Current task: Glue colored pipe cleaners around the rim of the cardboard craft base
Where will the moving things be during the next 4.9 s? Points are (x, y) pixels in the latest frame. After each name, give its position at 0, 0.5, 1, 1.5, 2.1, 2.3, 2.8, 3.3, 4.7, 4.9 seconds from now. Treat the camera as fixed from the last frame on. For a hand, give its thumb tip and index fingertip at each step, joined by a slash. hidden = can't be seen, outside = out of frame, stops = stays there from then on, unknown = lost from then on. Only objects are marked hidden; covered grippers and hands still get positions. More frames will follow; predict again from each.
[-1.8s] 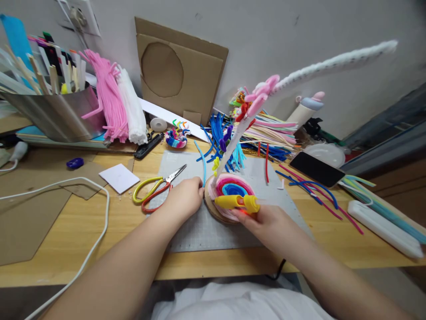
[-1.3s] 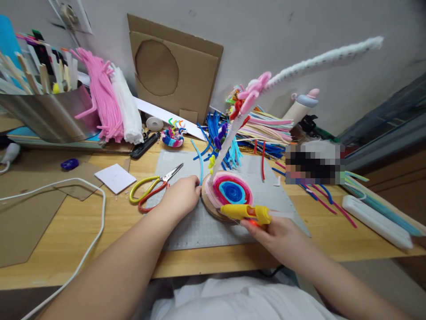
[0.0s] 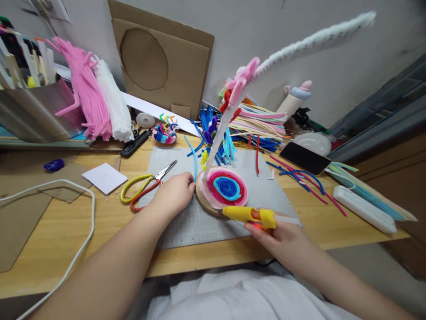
yellow hot glue gun: (253, 216) (265, 219) (271, 221) (296, 196) (276, 187) stops
light blue pipe cleaner: (196, 164) (196, 164) (196, 164) (195, 169) (187, 180) (181, 192) (184, 197) (178, 198) (176, 194) (191, 187)
left hand: (194, 183)/(193, 185) (194, 183)/(193, 184) (194, 183)/(193, 184) (201, 184)/(195, 189) (207, 196)/(193, 198) (223, 208)/(208, 214) (221, 204)/(210, 217) (222, 203)/(211, 217) (219, 203)/(208, 213) (207, 198)/(197, 203)
right hand: (247, 224)/(244, 227) (258, 227)/(257, 233) (262, 229)/(261, 233) (290, 194)/(283, 205) (287, 197)/(288, 206) (266, 216)/(260, 220) (250, 218)/(240, 214) (246, 225)/(236, 217) (245, 234)/(242, 234) (244, 235)/(242, 234)

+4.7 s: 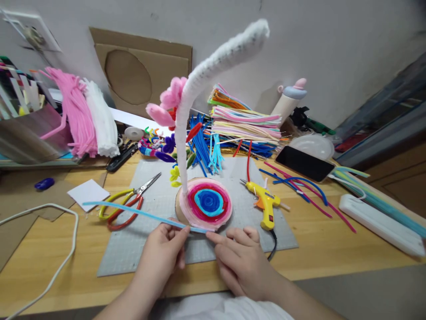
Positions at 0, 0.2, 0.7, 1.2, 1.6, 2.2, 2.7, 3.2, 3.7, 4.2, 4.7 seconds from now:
light blue pipe cleaner: (148, 215) (165, 206) (160, 212) (160, 212) (161, 212) (163, 213) (162, 213) (162, 214) (159, 212) (158, 199) (145, 201)
left hand: (192, 224)/(183, 234) (180, 218)/(172, 222) (187, 230)/(192, 229) (190, 233)/(194, 230) (191, 254)/(204, 236) (195, 253)/(209, 237) (197, 252)/(208, 236) (196, 253)/(204, 241) (168, 222)/(160, 212) (165, 203)/(154, 192) (177, 221)/(177, 222)
right hand: (221, 259)/(218, 259) (220, 260)/(217, 259) (218, 259)/(217, 259) (217, 256)/(213, 254) (217, 256)/(213, 254) (226, 237)/(216, 234) (225, 239)/(211, 230) (215, 247)/(202, 231) (201, 254)/(196, 230) (199, 249)/(193, 231) (200, 248)/(193, 231)

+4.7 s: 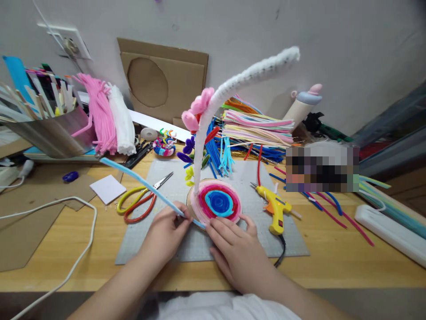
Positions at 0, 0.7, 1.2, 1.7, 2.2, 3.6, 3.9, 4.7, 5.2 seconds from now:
light blue pipe cleaner: (160, 196) (161, 208) (163, 190) (171, 189) (179, 186) (186, 185) stops
left hand: (189, 218)/(189, 219) (193, 211)/(192, 214) (190, 206)/(188, 207) (188, 200)/(186, 200) (191, 197)/(188, 198) (199, 217)/(191, 198) (199, 217)/(193, 197) stops
right hand: (210, 246)/(204, 228) (212, 243)/(204, 228) (212, 242)/(204, 228) (212, 242)/(204, 227) (212, 243)/(205, 228) (212, 245)/(204, 229) (211, 245)/(205, 229) (224, 228)/(222, 201) (225, 227)/(220, 201)

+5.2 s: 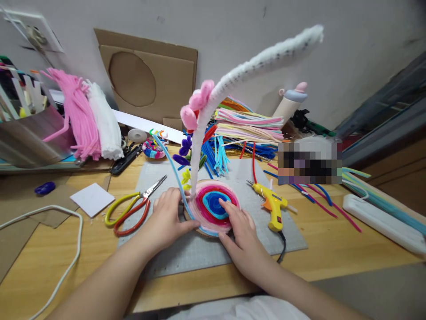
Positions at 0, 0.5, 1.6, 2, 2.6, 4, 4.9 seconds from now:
light blue pipe cleaner: (182, 191) (180, 190) (180, 189) (180, 189) (179, 191) (180, 190) (160, 198)
left hand: (196, 221)/(189, 198) (196, 221)/(187, 199) (197, 221)/(188, 198) (196, 221)/(187, 199) (196, 221)/(188, 198) (197, 221)/(188, 198) (187, 208)/(179, 211)
right hand: (225, 229)/(219, 203) (238, 222)/(236, 207) (243, 221)/(242, 225) (228, 222)/(226, 222) (258, 220)/(254, 234) (249, 259)/(223, 233) (224, 256)/(195, 232)

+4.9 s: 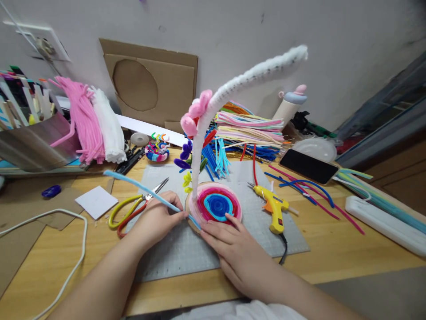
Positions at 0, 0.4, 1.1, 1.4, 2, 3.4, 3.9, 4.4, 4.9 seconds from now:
light blue pipe cleaner: (163, 201) (165, 196) (173, 193) (171, 195) (170, 191) hidden (251, 173) stops
round craft base with white flowered stem: (217, 206) (217, 207) (217, 206) (217, 206) (215, 208) (207, 225) (198, 214) (196, 217) (200, 216)
left hand: (189, 211)/(181, 213) (190, 209)/(186, 210) (191, 206)/(187, 204) (190, 207)/(185, 206) (190, 206)/(185, 207) (191, 219)/(188, 201) (193, 194)/(190, 179) (204, 204)/(200, 184) (208, 203)/(210, 191)
right hand: (226, 258)/(197, 234) (229, 259)/(197, 234) (228, 258)/(198, 234) (228, 259)/(197, 234) (227, 232)/(211, 214) (251, 254)/(235, 220) (244, 237)/(229, 212) (252, 242)/(232, 214) (278, 211)/(281, 223)

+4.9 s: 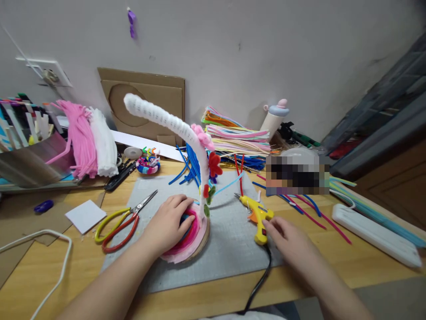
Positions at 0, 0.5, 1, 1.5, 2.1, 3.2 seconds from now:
yellow hot glue gun: (260, 215) (269, 216) (309, 219) (234, 207) (229, 205) (239, 222)
right hand: (261, 223)/(266, 235) (265, 224)/(266, 225) (295, 221)/(282, 221) (223, 211)/(230, 225) (217, 209)/(226, 223) (232, 228)/(233, 236)

